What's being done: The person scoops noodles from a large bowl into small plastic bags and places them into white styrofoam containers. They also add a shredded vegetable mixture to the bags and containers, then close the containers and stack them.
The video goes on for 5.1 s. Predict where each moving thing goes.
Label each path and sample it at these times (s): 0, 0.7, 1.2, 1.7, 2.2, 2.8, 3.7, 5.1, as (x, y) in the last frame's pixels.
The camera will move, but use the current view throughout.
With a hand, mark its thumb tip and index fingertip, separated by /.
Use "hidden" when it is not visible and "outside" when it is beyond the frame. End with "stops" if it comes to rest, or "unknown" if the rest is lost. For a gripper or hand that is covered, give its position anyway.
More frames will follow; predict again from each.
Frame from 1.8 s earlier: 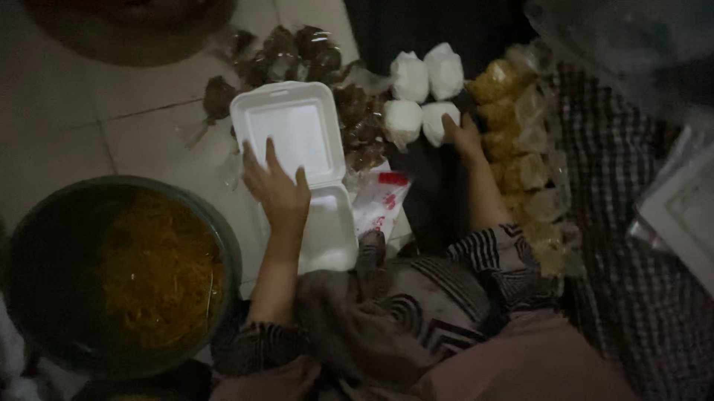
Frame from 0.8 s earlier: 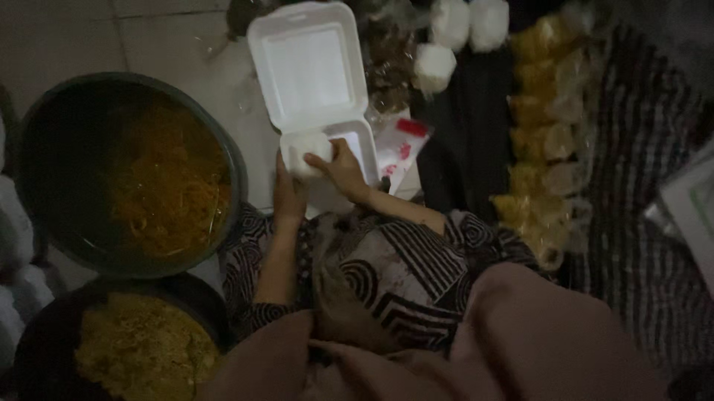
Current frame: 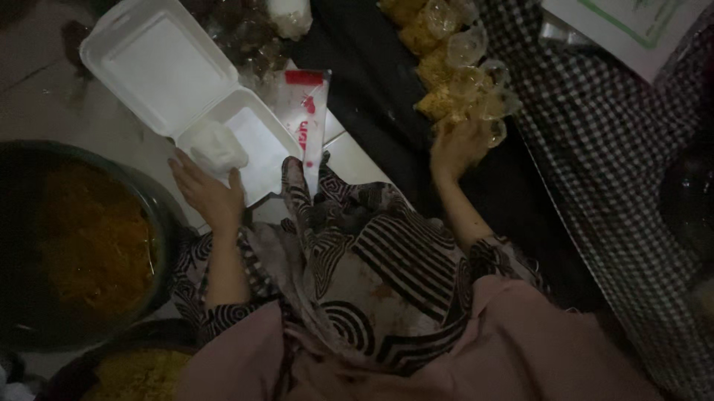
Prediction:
small plastic bag of noodles: (466, 131) (283, 194) (151, 290) (82, 297) outside outside outside outside
left hand: (234, 172)/(176, 154) (303, 156)/(283, 120) (224, 215)/(222, 185) (198, 218)/(174, 180) (140, 234)/(111, 193) (186, 344)/(172, 329) outside outside
right hand: (441, 126)/(474, 114) (304, 113)/(296, 107) (168, 187)/(156, 177) (161, 215)/(156, 186) (99, 212)/(62, 216) (10, 382)/outside outside (79, 354)/(81, 348)

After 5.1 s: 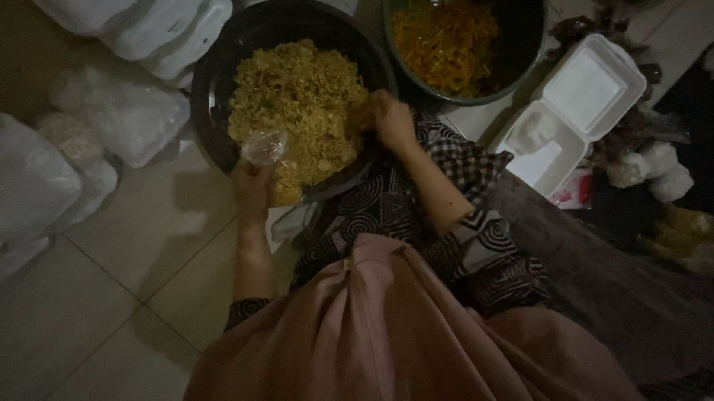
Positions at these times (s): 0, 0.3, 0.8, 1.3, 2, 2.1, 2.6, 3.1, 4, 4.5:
small plastic bag of noodles: (277, 173) (286, 171) (291, 161) (292, 164) (293, 161) (291, 162) (299, 163) (310, 152) (312, 88) (425, 58)
metal noodle spoon: (359, 125) (371, 112) (369, 97) (378, 125) (367, 125) (365, 122) (376, 103) (338, 109) (369, 112) hidden
left hand: (273, 154)/(272, 146) (281, 154)/(281, 144) (285, 146)/(288, 134) (285, 147)/(288, 135) (288, 146)/(289, 134) (288, 145)/(284, 129) (297, 146)/(292, 129) (305, 144)/(298, 124) (316, 85)/(307, 57) (432, 9)/outside
right hand: (376, 99)/(373, 96) (405, 81)/(392, 93) (392, 78)/(388, 76) (398, 94)/(393, 105) (376, 108)/(374, 101) (378, 102)/(377, 104) (412, 63)/(399, 80) (365, 88)/(354, 88) (379, 107)/(381, 78) (465, 15)/outside

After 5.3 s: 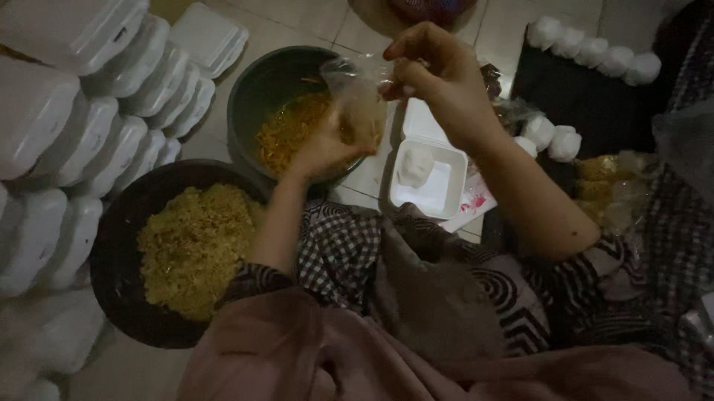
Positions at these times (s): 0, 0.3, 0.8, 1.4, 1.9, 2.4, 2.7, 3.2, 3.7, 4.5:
small plastic bag of noodles: (359, 111) (420, 112) (441, 139) (436, 147) (427, 155) (432, 142) (460, 148) (451, 151) (459, 138) (460, 140)
left hand: (375, 152)/(344, 89) (397, 147)/(390, 117) (418, 165)/(414, 148) (416, 174)/(414, 177) (413, 183)/(409, 183) (394, 164)/(412, 170) (375, 184)/(377, 174) (377, 186)/(384, 174) (372, 190)/(378, 183) (458, 190)/(460, 183)
right hand: (398, 67)/(394, 57) (439, 50)/(438, 42) (430, 119)/(425, 93) (437, 129)/(425, 131) (421, 163)/(421, 143) (420, 186)/(430, 162) (466, 176)/(459, 170) (442, 180)/(437, 181) (444, 168)/(453, 155) (473, 198)/(474, 195)

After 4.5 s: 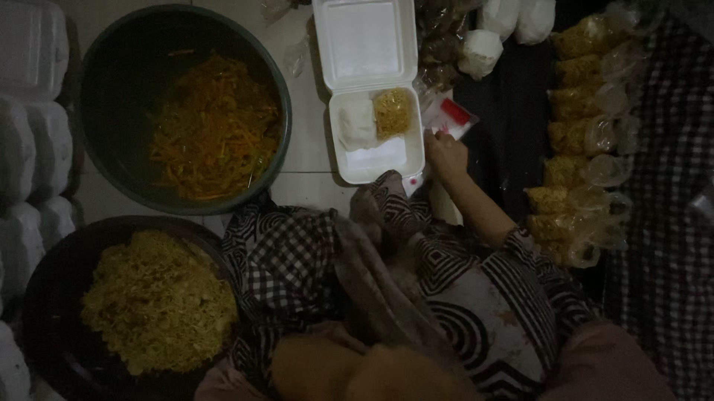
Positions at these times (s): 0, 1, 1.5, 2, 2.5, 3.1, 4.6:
clear plastic bag for vegetables: hidden (440, 109) (435, 117) (426, 114) (366, 186) (348, 193) (330, 141)
left hand: (400, 259)/(400, 242) (401, 147)/(384, 122) (392, 159)/(395, 145) (367, 167)/(364, 163) (368, 167)/(361, 148) (352, 178)/(353, 161) (327, 137)/(304, 107)
right hand: (430, 142)/(430, 137) (504, 86)/(493, 88) (498, 92)/(477, 78) (485, 79)/(489, 48) (375, 186)/(373, 81) (354, 177)/(344, 143) (331, 121)/(320, 92)

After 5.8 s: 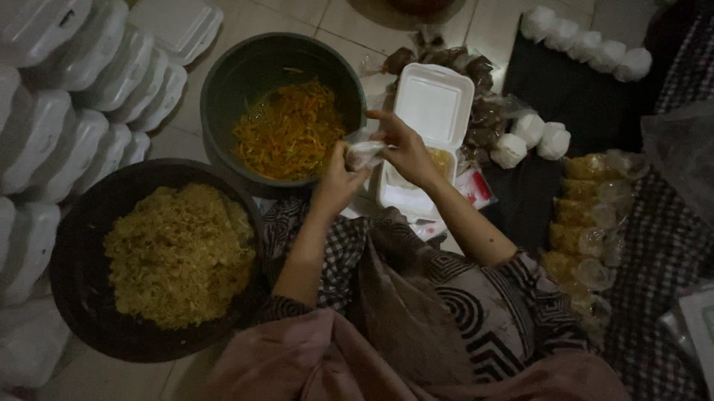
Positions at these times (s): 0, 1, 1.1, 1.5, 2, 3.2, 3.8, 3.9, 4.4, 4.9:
clear plastic bag for vegetables: (365, 154) (360, 164) (360, 166) (353, 178) (261, 153) (241, 141) (245, 139) (251, 137) (263, 140) (266, 119)
metal vegetable spoon: hidden hidden hidden hidden hidden (296, 103) (304, 111) (308, 118) (314, 78) (265, 81)
left hand: (368, 166)/(356, 156) (350, 156)/(342, 143) (351, 160)/(347, 158) (350, 188)/(345, 172) (257, 160)/(249, 145) (236, 146)/(233, 139) (241, 141)/(238, 132) (247, 141)/(244, 130) (259, 148)/(249, 137) (272, 131)/(250, 114)
right hand: (374, 152)/(370, 116) (372, 159)/(366, 152) (373, 154)/(365, 150) (354, 180)/(358, 161) (320, 147)/(313, 142) (298, 95)/(300, 90) (305, 102)/(312, 110) (310, 100)/(314, 114) (334, 50)/(328, 63) (281, 74)/(278, 65)

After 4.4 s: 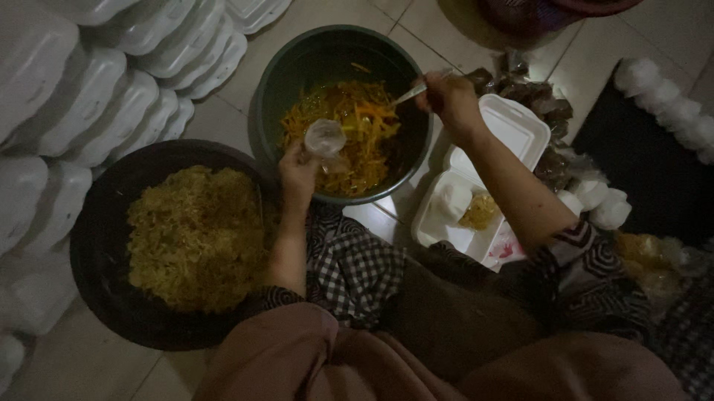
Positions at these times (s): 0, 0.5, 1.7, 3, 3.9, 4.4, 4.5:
clear plastic bag for vegetables: (326, 143) (341, 129) (285, 148) (296, 147) (326, 136) (306, 152) (307, 152)
metal vegetable spoon: (402, 99) (365, 102) (370, 119) (381, 134) (355, 125) (379, 132) (380, 132)
left hand: (320, 151)/(313, 136) (344, 143)/(326, 120) (285, 147)/(280, 137) (294, 151)/(289, 137) (328, 144)/(310, 127) (303, 154)/(291, 140) (304, 155)/(293, 142)
right hand: (432, 76)/(420, 88) (384, 100)/(383, 90) (389, 98)/(389, 97) (409, 106)/(400, 121) (384, 120)/(374, 113) (384, 125)/(390, 129) (385, 124)/(390, 128)

